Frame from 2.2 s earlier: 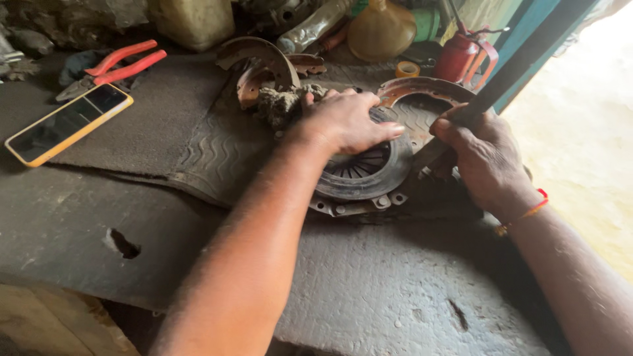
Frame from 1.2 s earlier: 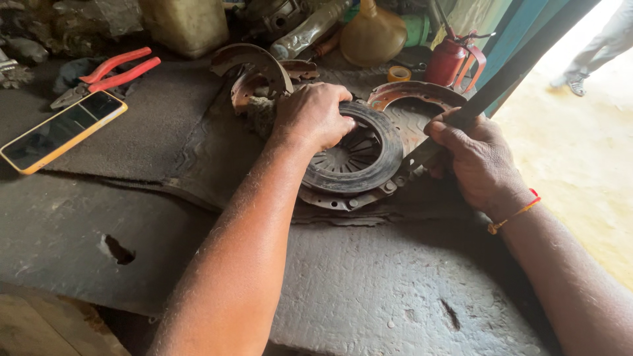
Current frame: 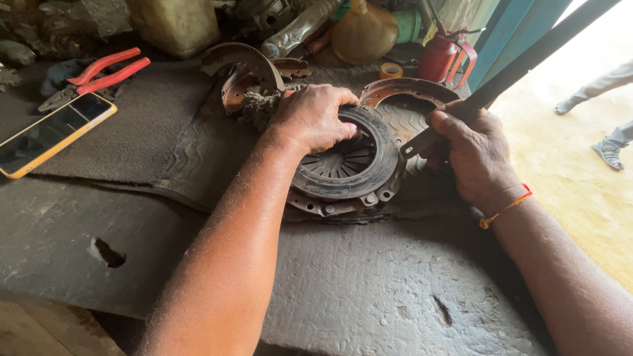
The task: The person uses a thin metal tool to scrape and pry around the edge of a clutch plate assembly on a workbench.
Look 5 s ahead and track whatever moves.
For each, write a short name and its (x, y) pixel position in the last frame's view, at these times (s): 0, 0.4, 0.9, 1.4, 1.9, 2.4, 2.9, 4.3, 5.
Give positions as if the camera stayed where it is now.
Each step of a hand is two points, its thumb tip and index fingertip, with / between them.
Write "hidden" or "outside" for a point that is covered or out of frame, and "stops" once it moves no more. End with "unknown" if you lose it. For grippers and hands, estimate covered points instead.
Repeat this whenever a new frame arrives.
long flat metal blade: (502, 81) (500, 84) (504, 89) (505, 92) (488, 97) (483, 98) (527, 102) (486, 94) (517, 90)
right hand: (436, 118)/(435, 116) (435, 120)/(433, 120) (433, 135)/(429, 133) (431, 139)/(427, 139) (430, 138)/(426, 138) (430, 139)/(426, 139) (464, 117)/(462, 110) (428, 135)/(426, 124) (445, 130)/(436, 123)

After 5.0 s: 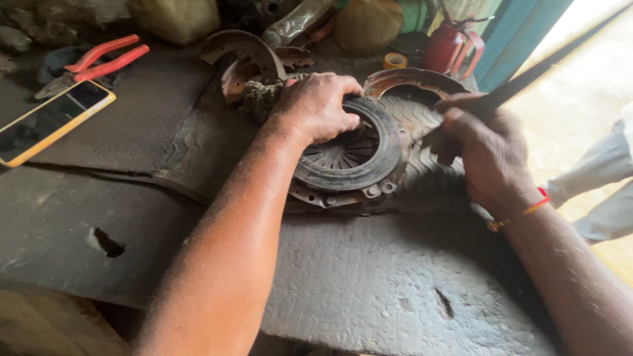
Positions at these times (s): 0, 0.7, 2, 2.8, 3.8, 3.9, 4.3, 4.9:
long flat metal blade: (526, 78) (529, 82) (489, 93) (479, 93) (500, 88) (502, 88) (489, 92) (493, 96)
left hand: (359, 124)/(359, 91) (358, 129)/(354, 97) (354, 118)/(342, 83) (353, 118)/(342, 89) stops
right hand: (451, 120)/(441, 112) (456, 111)/(448, 111) (427, 130)/(419, 135) (424, 134)/(418, 136) (432, 129)/(428, 129) (433, 129)/(429, 131) (424, 132)/(420, 135) (430, 129)/(434, 123)

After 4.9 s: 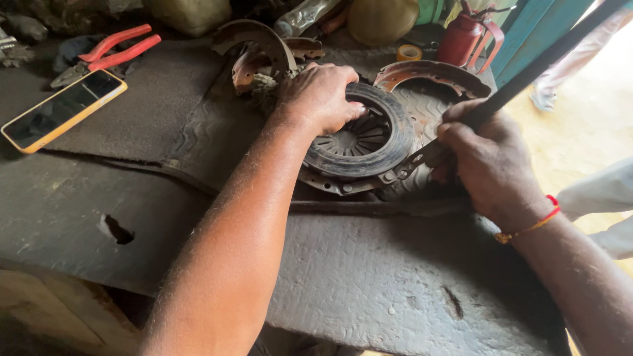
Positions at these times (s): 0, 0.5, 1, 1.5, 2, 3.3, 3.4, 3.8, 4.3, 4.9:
long flat metal blade: (509, 90) (497, 93) (493, 93) (483, 92) (474, 107) (526, 93) (526, 90) (529, 96) (532, 96) (524, 96)
right hand: (442, 124)/(446, 118) (432, 129)/(441, 121) (429, 128)/(436, 122) (423, 134)/(423, 125) (430, 135)/(428, 127) (454, 126)/(454, 117) (452, 128)/(450, 118) (460, 118)/(459, 111) (480, 108)/(478, 94) (477, 119)/(479, 96)

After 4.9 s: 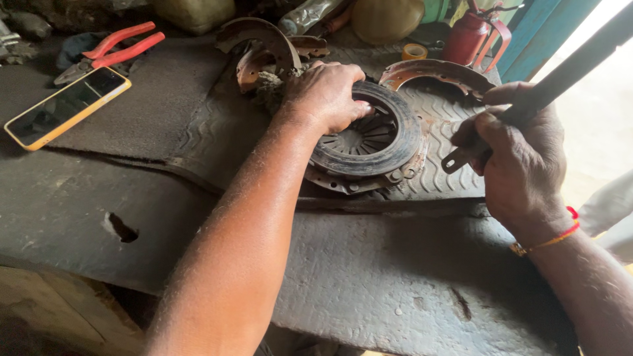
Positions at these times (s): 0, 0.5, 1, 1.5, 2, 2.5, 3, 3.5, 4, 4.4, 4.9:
long flat metal blade: (540, 96) (526, 94) (517, 144) (521, 139) (525, 128) (533, 121) (539, 116) (520, 147) (536, 145) (535, 125) (535, 120)
right hand: (490, 118)/(493, 95) (482, 110)/(469, 114) (445, 155)/(442, 160) (449, 149)/(449, 153) (446, 148)/(448, 158) (445, 143)/(451, 149) (455, 141)/(466, 155) (443, 157)/(448, 165) (468, 146)/(468, 150) (493, 137)/(482, 115) (486, 134)/(478, 121)

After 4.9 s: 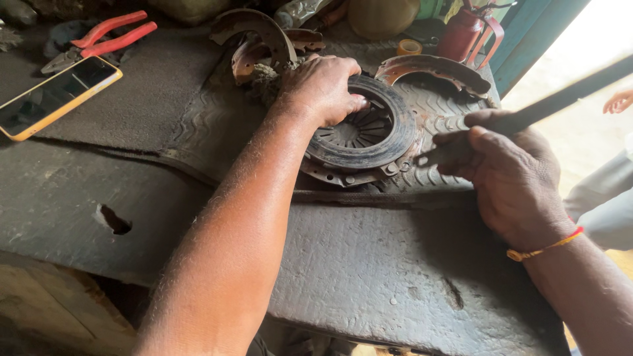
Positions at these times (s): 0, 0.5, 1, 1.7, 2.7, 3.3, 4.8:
long flat metal blade: (527, 116) (530, 109) (526, 115) (535, 105) (520, 53) (518, 66) (479, 82)
right hand: (480, 129)/(472, 116) (474, 130)/(465, 119) (472, 132)/(466, 119) (478, 132)/(472, 113) (466, 74)/(467, 55) (467, 88)/(466, 77) (453, 97)/(460, 78)

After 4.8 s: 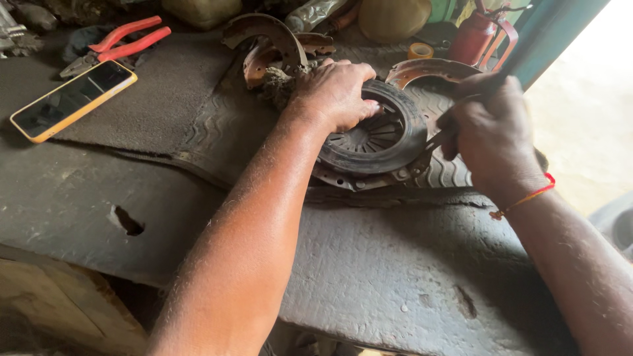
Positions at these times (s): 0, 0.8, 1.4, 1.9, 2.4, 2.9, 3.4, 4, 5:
round metal clutch plate assembly: (367, 130) (370, 130) (368, 136) (366, 134) (367, 131) (367, 133) (367, 134) (351, 142) (357, 135)
long flat metal blade: (493, 87) (489, 89) (539, 88) (571, 93) (548, 107) (540, 107) (523, 94) (559, 89) (550, 87)
left hand: (379, 110)/(372, 74) (379, 110)/(373, 73) (382, 114)/(380, 87) (386, 116)/(372, 86) (389, 115)/(373, 87) (391, 117)/(374, 85) (389, 116)/(371, 90) (397, 114)/(374, 73) (400, 132)/(363, 85)
right hand: (466, 102)/(473, 83) (452, 113)/(459, 93) (500, 96)/(493, 87) (480, 122)/(478, 113) (466, 140)/(461, 135) (473, 147)/(467, 142) (454, 126)/(454, 122) (463, 107)/(460, 103) (463, 115)/(458, 113)

